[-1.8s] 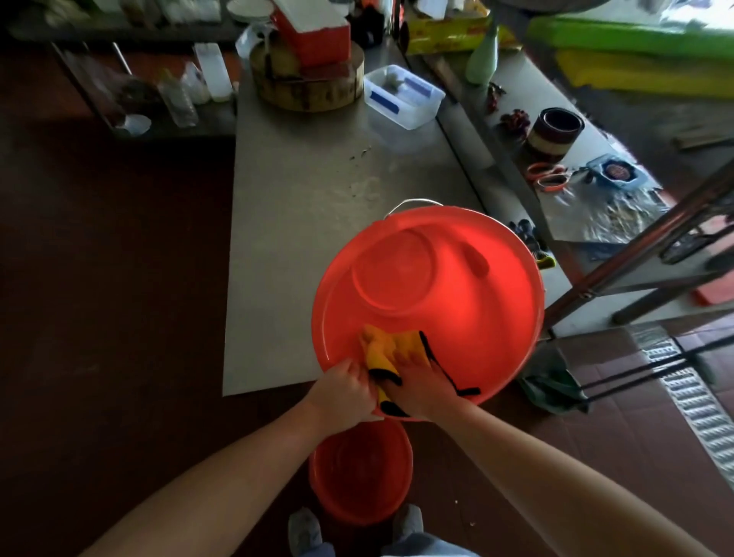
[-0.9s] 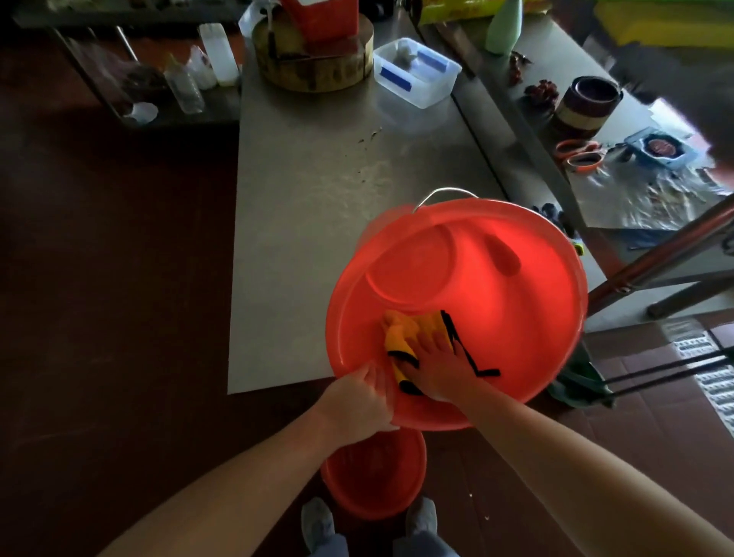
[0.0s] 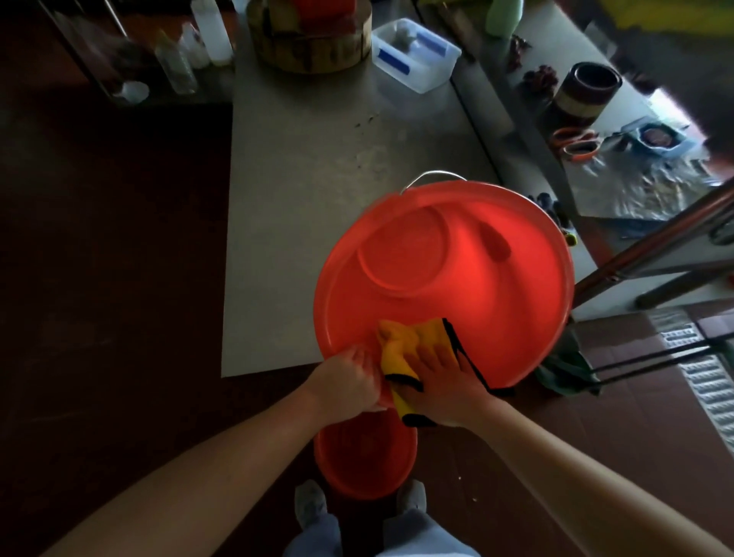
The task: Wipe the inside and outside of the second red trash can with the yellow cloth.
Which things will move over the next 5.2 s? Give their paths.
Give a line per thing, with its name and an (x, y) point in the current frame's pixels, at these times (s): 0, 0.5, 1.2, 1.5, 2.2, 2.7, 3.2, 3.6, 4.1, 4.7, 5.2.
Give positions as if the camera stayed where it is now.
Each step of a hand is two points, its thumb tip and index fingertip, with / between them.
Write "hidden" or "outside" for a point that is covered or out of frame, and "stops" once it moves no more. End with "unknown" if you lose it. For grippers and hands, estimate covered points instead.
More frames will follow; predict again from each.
red plastic bucket with wire handle: (436, 287) (437, 281) (416, 291) (416, 285) (432, 296) (431, 299) (424, 294) (431, 296) (443, 297) stops
yellow cloth with black trim: (422, 362) (404, 315) (423, 365) (419, 363) (408, 355) (436, 309) (428, 315) (396, 346) (432, 354) (446, 365) (413, 346)
left hand: (381, 413)/(357, 380) (384, 409)/(360, 376) (305, 339)/(303, 331) (350, 403)/(350, 348) (350, 419)/(346, 385) (356, 413)/(353, 379) (353, 416)/(348, 379) (350, 412)/(345, 394) (353, 403)/(346, 398) (364, 392)/(357, 383) (343, 403)/(337, 393)
right hand: (397, 381)/(408, 348) (380, 329)/(390, 302) (443, 414)/(416, 365) (439, 414)/(412, 362) (381, 369)/(392, 333) (415, 326)/(419, 299) (394, 325)/(394, 322) (374, 360)/(380, 324) (405, 369)/(411, 334) (423, 389)/(426, 351) (395, 361)/(402, 329)

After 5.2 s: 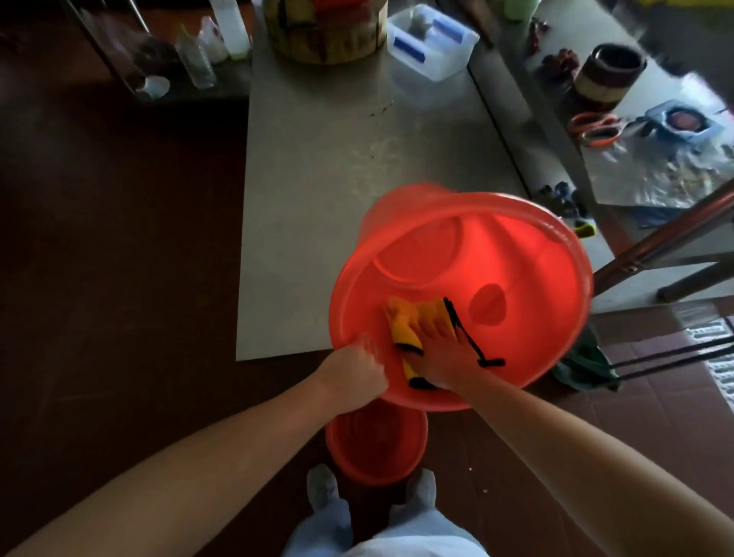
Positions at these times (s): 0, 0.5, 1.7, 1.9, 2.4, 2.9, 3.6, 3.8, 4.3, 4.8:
red plastic bucket with wire handle: (452, 287) (441, 274) (428, 260) (425, 252) (390, 227) (370, 232) (371, 223) (369, 216) stops
yellow cloth with black trim: (422, 335) (417, 315) (413, 307) (424, 320) (423, 267) (380, 225) (367, 251) (359, 249) (374, 253) (378, 252)
left hand: (350, 388)/(345, 378) (361, 397)/(351, 376) (380, 390)/(357, 375) (392, 370)/(364, 356) (397, 331)/(357, 304) (361, 281)/(350, 265) (335, 215)/(337, 184) (321, 188)/(328, 159) (316, 182)/(324, 150) (314, 183)/(323, 157)
right hand: (404, 350)/(411, 318) (398, 328)/(405, 301) (397, 321)/(402, 297) (409, 333)/(412, 312) (435, 265)/(429, 266) (383, 241)/(373, 202) (371, 234)/(363, 211) (356, 237)/(358, 212) (344, 271)/(346, 237) (346, 263)/(359, 235)

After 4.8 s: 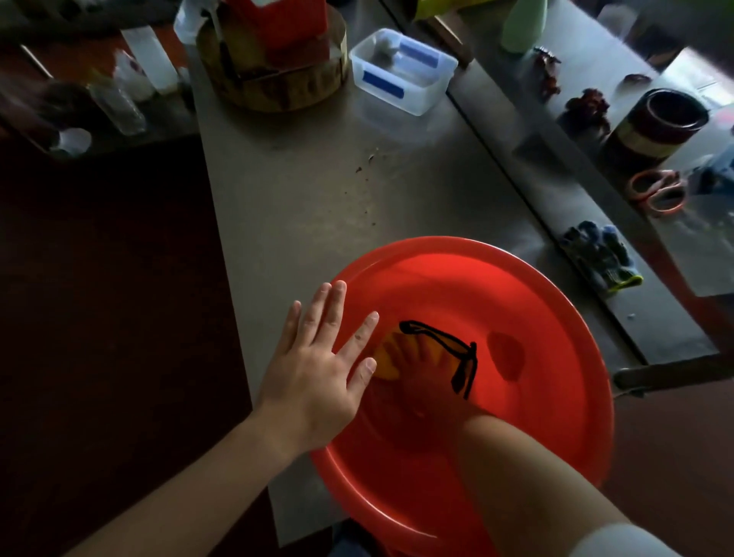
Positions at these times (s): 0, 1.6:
yellow cloth with black trim: (422, 361) (439, 379)
right hand: (387, 383)/(392, 340) (409, 418)/(407, 375)

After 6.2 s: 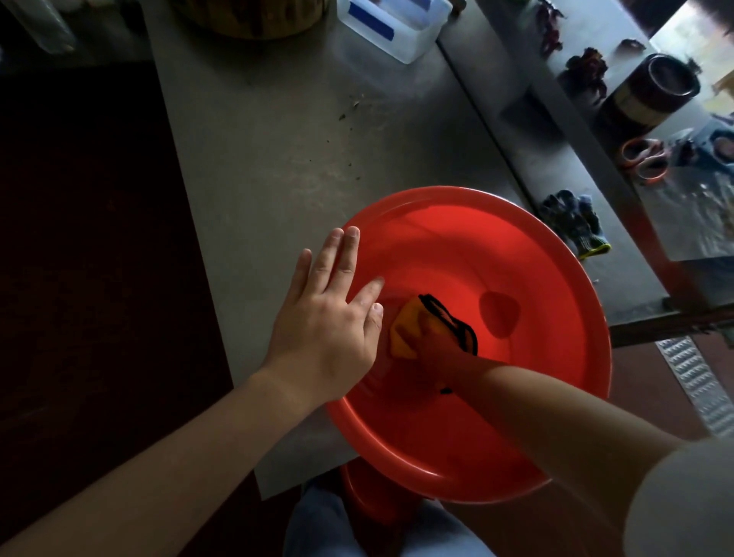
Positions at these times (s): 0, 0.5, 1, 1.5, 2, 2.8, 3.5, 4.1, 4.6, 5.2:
red plastic bucket with wire handle: (461, 345) (465, 344) (461, 347) (483, 371) (503, 409) (463, 438) (489, 452) (466, 436) (446, 448) (426, 485)
yellow cloth with black trim: hidden hidden (418, 347) (510, 306) (651, 344) (706, 390) (556, 399) (552, 374) (502, 380) (446, 442)
left hand: (374, 303)/(377, 273) (373, 302)/(376, 275) (372, 301)/(373, 274) (461, 348)/(443, 309) (576, 452)/(565, 404) (515, 461)/(505, 419) (431, 424)/(368, 363) (374, 381)/(350, 324) (326, 367)/(363, 310) (284, 419)/(293, 368)

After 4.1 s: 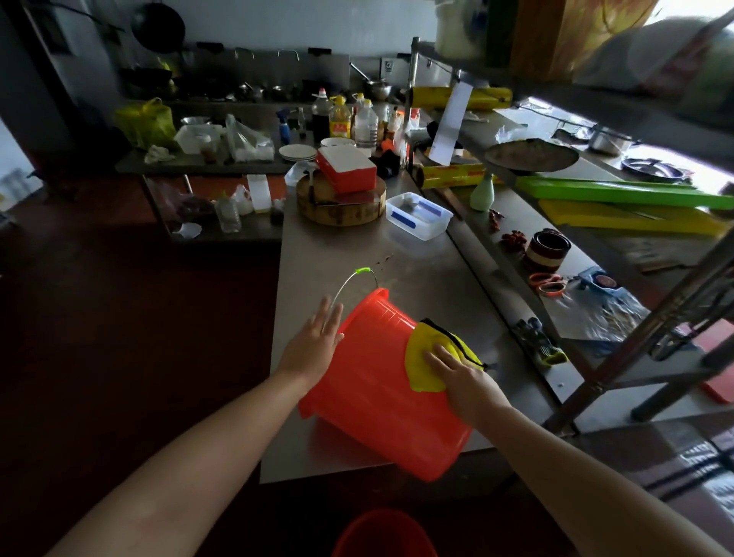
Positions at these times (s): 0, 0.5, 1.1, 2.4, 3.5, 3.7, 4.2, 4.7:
red plastic bucket with wire handle: (388, 386) (376, 393) (358, 402) (348, 401) (344, 400) (342, 398) (336, 398) (334, 385)
yellow cloth with black trim: (439, 357) (407, 351) (369, 371) (371, 361) (375, 358) (378, 359) (369, 367) (360, 353)
left hand: (340, 336)/(334, 306) (321, 330)/(343, 307) (296, 346)/(306, 322) (283, 352)/(290, 332) (274, 350)/(298, 316) (307, 367)/(302, 329) (352, 501)/(341, 431) (331, 482)/(314, 420)
right hand: (451, 382)/(426, 347) (403, 384)/(392, 347) (334, 377)/(331, 349) (348, 347)/(359, 320) (342, 346)/(362, 317) (346, 344)/(368, 317) (331, 360)/(351, 328) (327, 348)/(344, 319)

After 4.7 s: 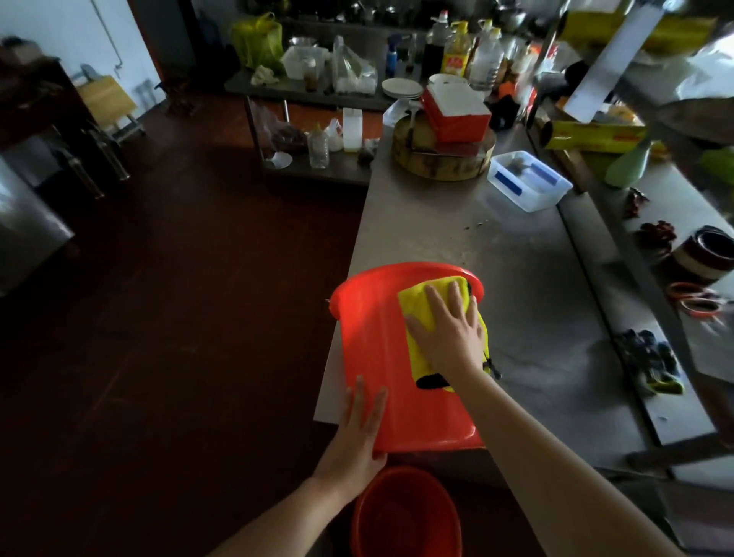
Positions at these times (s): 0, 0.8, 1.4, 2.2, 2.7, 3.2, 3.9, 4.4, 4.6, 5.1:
red plastic bucket with wire handle: (407, 356) (408, 353) (409, 351) (420, 349) (428, 352) (426, 352) (415, 346) (413, 348) (408, 346) (403, 344)
yellow cloth with black trim: (443, 331) (457, 342) (454, 357) (482, 396) (458, 407) (452, 420) (439, 333) (440, 389) (439, 328) (440, 377)
left hand: (385, 449)/(381, 387) (385, 440)/(360, 376) (387, 438)/(358, 371) (401, 435)/(376, 370) (419, 447)/(384, 366) (418, 448)/(385, 369) (394, 431)/(369, 366) (383, 433)/(359, 369) (381, 429)/(355, 365) (370, 435)/(345, 368)
right hand: (408, 317)/(431, 289) (436, 319)/(461, 298) (425, 345)/(448, 316) (465, 370)/(487, 351) (424, 412)/(440, 377) (414, 422)/(427, 389) (402, 330)/(417, 306) (406, 385)/(422, 354) (404, 315)/(423, 290) (409, 374)/(428, 341)

